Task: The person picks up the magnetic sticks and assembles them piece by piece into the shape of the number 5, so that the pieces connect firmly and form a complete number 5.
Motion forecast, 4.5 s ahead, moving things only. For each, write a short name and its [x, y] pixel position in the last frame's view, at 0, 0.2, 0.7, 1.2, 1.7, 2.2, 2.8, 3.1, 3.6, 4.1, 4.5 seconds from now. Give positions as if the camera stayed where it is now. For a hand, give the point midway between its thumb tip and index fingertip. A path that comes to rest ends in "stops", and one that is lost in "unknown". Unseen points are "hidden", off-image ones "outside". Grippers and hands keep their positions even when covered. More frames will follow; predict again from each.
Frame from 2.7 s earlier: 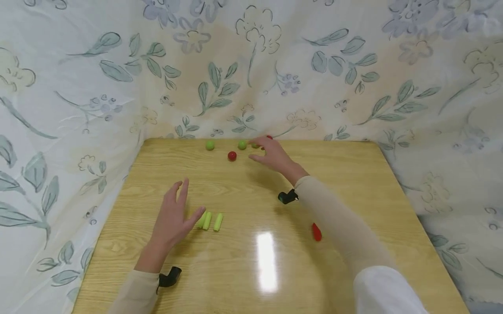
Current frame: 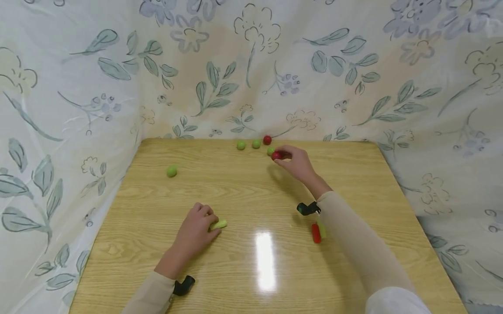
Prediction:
red magnetic ball: [276, 156] [278, 163] [276, 170] stops
green magnetic ball: [171, 172] [171, 172] [171, 172] [171, 172] [171, 172] [171, 172] [171, 172] [162, 191] [147, 222] [160, 207] [171, 200]
light green magnetic stick: [219, 225] [220, 225] [226, 195] [239, 182] [252, 175] [259, 171] [264, 172] stops
left hand: [221, 228] [222, 227] [228, 197] [241, 183] [255, 177] [262, 172] [263, 172] unknown
right hand: [276, 157] [278, 163] [279, 171] stops

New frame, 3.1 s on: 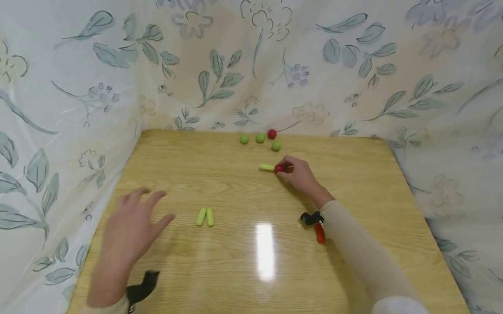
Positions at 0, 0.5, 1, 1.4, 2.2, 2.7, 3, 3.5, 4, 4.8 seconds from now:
green magnetic ball: [153, 203] [133, 250] [153, 223] [168, 208] [201, 184] [216, 172] [221, 169] [232, 163] [240, 163] [250, 164]

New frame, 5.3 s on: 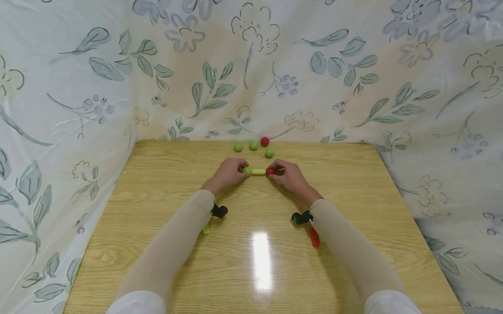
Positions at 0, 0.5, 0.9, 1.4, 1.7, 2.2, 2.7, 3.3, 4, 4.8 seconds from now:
light green magnetic stick: hidden hidden hidden [320, 233] [320, 233] [320, 232] [320, 230] [304, 203] [258, 190] [248, 180]
right hand: [271, 173] [271, 172] [278, 167] [313, 192] [323, 219] [322, 232] [320, 233] [306, 205] [259, 191] [250, 181]

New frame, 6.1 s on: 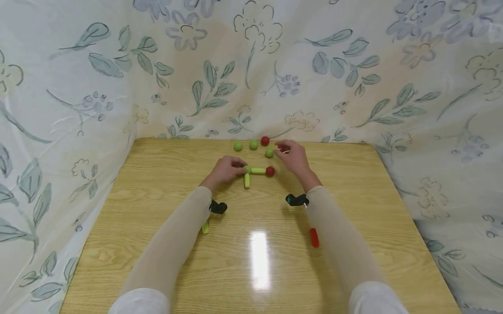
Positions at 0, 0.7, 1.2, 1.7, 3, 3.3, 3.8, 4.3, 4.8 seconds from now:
green magnetic ball: [269, 154] [268, 153] [267, 154] [269, 155] [265, 172] [260, 179] [253, 192] [250, 193] [248, 193]
right hand: [277, 147] [269, 151] [267, 154] [270, 154] [265, 172] [261, 180] [254, 193] [250, 194] [249, 193]

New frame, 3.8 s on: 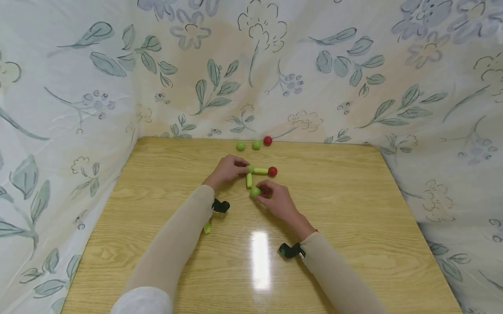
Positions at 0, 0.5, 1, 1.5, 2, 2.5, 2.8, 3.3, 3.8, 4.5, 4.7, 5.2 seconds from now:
red magnetic stick: [316, 237] [316, 237] [316, 237] [316, 237] [316, 237] [316, 237] [316, 237] [316, 236] [301, 219] [277, 197] [270, 193] [262, 192]
left hand: [251, 168] [252, 168] [251, 169] [252, 169] [251, 168] [247, 164] [246, 177] [252, 190] stops
right hand: [256, 193] [253, 194] [251, 193] [249, 193] [253, 191] [299, 195] [320, 218] [316, 240] [302, 219] [277, 197] [271, 194] [262, 193]

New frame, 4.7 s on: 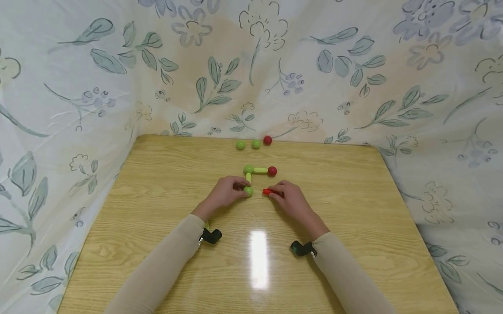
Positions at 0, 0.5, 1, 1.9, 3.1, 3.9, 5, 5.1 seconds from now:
green magnetic ball: [256, 144] [256, 144] [256, 144] [256, 144] [256, 147] [262, 150] [276, 184] [276, 187]
right hand: [270, 193] [261, 192] [260, 193] [266, 151] [256, 149] [263, 149] [279, 186] [278, 189]

